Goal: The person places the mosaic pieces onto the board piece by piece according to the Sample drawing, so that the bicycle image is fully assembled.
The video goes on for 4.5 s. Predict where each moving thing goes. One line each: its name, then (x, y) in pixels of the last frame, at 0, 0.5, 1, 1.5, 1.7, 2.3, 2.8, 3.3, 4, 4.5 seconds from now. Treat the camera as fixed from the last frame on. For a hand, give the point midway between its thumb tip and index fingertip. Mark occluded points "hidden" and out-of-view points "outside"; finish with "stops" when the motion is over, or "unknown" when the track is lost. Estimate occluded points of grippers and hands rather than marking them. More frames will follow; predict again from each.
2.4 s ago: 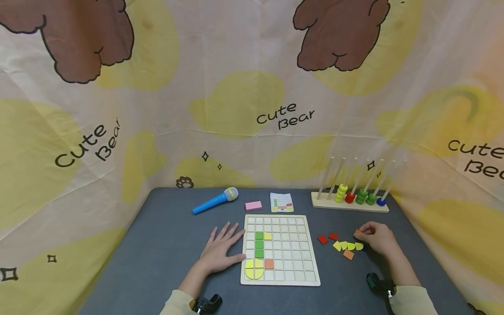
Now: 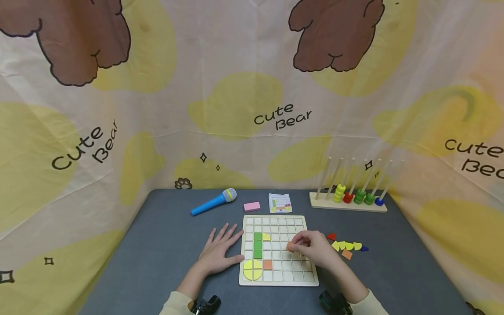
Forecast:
orange square tile: (290, 247) (279, 257) (276, 264) stops
right hand: (287, 247) (276, 258) (273, 263) (274, 265) (278, 259) (302, 245) (318, 245) (334, 245) (349, 251) (345, 254)

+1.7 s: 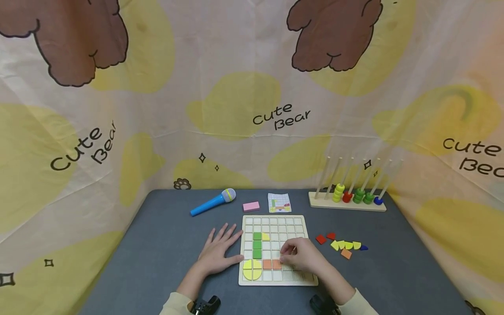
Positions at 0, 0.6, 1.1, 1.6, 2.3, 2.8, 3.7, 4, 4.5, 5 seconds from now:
orange square tile: (346, 254) (346, 254) (346, 254) (346, 254) (346, 254) (345, 253) (317, 246) (305, 248) (293, 254) (286, 262)
right hand: (278, 259) (301, 245) (318, 244) (333, 244) (349, 250) (344, 254) (316, 247) (304, 249) (292, 254) (284, 261)

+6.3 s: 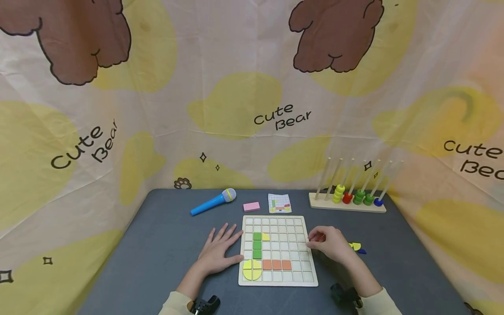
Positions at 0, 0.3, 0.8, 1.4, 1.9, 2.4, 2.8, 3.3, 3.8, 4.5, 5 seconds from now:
red quarter-circle tile: (331, 237) (331, 237) (331, 237) (332, 235) (330, 231) (320, 229) (308, 238) (299, 251) (296, 253) stops
right hand: (306, 243) (317, 236) (330, 234) (329, 237) (328, 235) (319, 230) (308, 236) (297, 250) (294, 252) (291, 255) (300, 243)

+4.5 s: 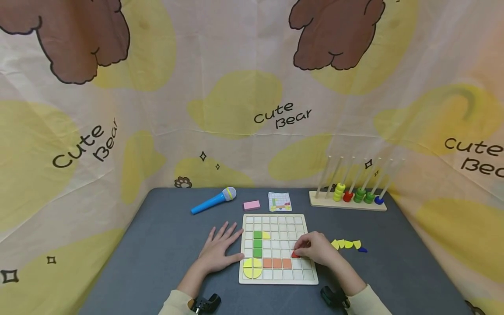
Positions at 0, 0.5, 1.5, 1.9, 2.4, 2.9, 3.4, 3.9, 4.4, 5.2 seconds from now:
red square tile: hidden hidden (321, 236) (321, 238) (318, 235) (305, 239) (300, 247) (303, 251) stops
right hand: (292, 253) (300, 242) (317, 237) (316, 239) (313, 237) (301, 242) (297, 247) (300, 251) (302, 249) (331, 240)

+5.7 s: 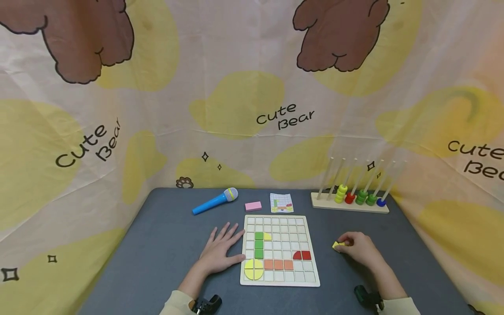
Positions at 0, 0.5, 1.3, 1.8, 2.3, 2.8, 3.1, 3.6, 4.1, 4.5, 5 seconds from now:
yellow quarter-circle tile: (335, 245) (331, 243) (313, 241) (300, 252) (299, 264) stops
right hand: (335, 247) (330, 246) (309, 239) (299, 251) (294, 264) (293, 264) (302, 253) (318, 243) (336, 246) (337, 248) (340, 246)

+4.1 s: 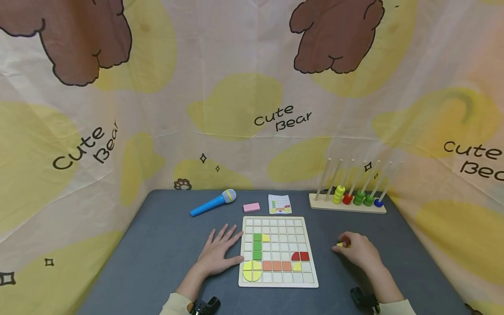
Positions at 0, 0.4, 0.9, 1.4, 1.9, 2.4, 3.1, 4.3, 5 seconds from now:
yellow quarter-circle tile: (340, 245) (340, 245) (342, 245) (334, 243) (319, 246) (310, 256) (304, 265) stops
right hand: (334, 246) (335, 248) (338, 247) (332, 246) (317, 248) (307, 256) (302, 268) (321, 248) (346, 245)

